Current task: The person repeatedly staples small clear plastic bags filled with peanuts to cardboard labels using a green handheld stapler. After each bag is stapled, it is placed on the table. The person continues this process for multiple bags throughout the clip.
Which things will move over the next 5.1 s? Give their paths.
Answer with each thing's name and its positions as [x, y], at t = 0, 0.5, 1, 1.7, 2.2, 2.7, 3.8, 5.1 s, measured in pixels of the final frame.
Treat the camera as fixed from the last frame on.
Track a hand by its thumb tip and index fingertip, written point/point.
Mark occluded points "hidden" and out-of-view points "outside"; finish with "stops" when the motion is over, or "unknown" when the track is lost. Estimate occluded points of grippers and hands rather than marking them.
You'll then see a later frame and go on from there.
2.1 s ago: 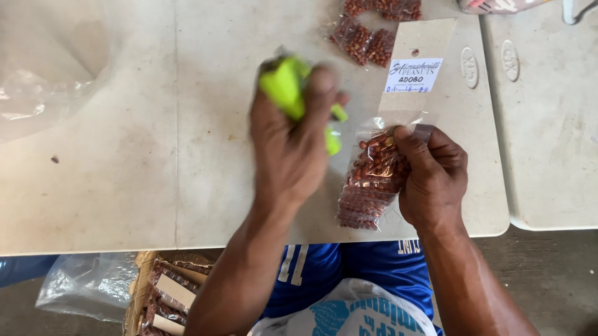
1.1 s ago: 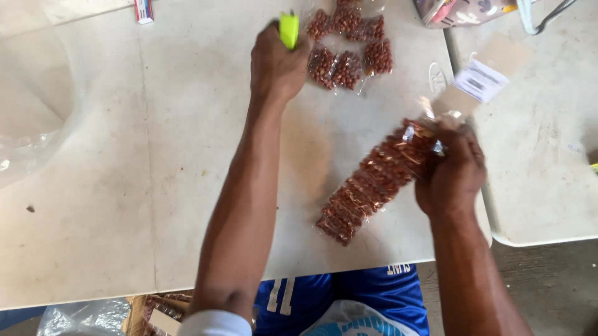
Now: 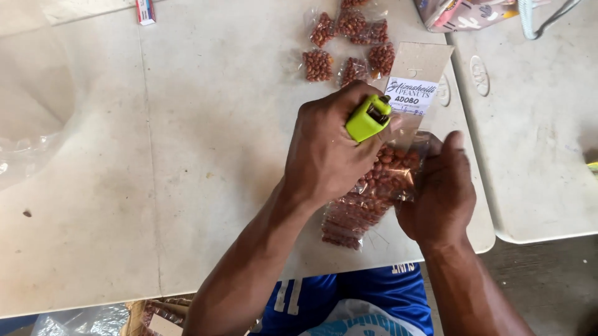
green stapler: [368, 118] [335, 120] [335, 110] [277, 93] [316, 73] [252, 102] [279, 74] [269, 129]
labeled cardboard strip of peanut bags: [385, 168] [375, 181] [373, 180] [373, 176] [354, 185] [316, 191] [446, 189] [446, 193]
small bag of peanuts: [388, 168] [372, 181] [373, 179] [370, 173] [354, 181] hidden hidden hidden
small bag of peanuts: [318, 64] [318, 64] [318, 64] [318, 64] [318, 64] [318, 64] [288, 85] hidden
small bag of peanuts: [322, 29] [322, 29] [322, 29] [322, 29] [322, 29] [322, 29] [291, 52] [246, 82]
left hand: [401, 124]/[382, 115] [380, 137]/[350, 120] [382, 130]/[349, 113] [301, 70]/[310, 69] [369, 74]/[352, 88] [262, 90]/[288, 116] [293, 90]/[295, 52] [281, 129]/[274, 93]
right hand: [454, 137]/[401, 138] [390, 156]/[390, 158] [391, 153]/[394, 157] [390, 148]/[394, 152] [368, 159]/[362, 159] [325, 172]/[318, 156] [498, 157]/[499, 162] [501, 157]/[498, 167]

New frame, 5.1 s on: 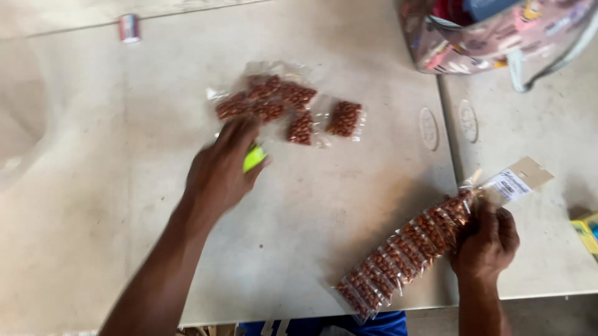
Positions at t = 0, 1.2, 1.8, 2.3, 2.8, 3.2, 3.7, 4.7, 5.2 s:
green stapler: [253, 158] [147, 260] [143, 264] stops
labeled cardboard strip of peanut bags: [430, 235] [344, 230] [349, 249] [375, 213] [362, 224] [326, 289] [306, 334] outside outside
left hand: [264, 162]/[258, 126] [126, 301]/[113, 289] [128, 290]/[99, 287] outside outside outside [273, 318]/[249, 294] outside outside
right hand: [487, 205]/[483, 216] [356, 260]/[397, 222] [328, 256]/[346, 209] [339, 157]/[349, 148] [313, 192]/[329, 169] [304, 247]/[305, 234] [295, 280]/[293, 269] [362, 199]/[347, 186] [380, 179]/[362, 171]

